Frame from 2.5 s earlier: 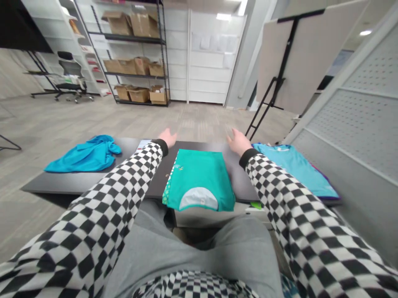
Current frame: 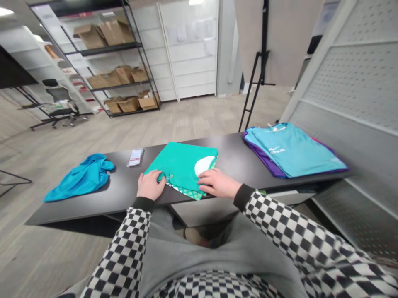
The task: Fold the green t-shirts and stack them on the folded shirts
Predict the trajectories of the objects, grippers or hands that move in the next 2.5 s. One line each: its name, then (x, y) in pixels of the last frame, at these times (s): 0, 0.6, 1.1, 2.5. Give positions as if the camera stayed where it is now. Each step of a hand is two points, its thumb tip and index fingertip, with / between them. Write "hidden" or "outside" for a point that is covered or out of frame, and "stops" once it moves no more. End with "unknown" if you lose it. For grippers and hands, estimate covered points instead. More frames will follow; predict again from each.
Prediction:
green t-shirt: (183, 168) (201, 170) (206, 170) (263, 142)
left hand: (162, 175)/(162, 170) (181, 192)/(186, 182) (195, 211)/(201, 197) unknown
right hand: (199, 185)/(195, 184) (210, 176)/(209, 170) (231, 177)/(227, 170) (345, 93)/(345, 93)

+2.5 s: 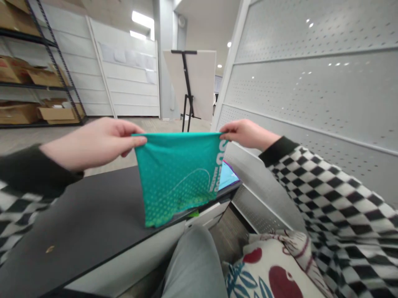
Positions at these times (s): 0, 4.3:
green t-shirt: (180, 174) (190, 180)
right hand: (221, 138)/(221, 138) outside

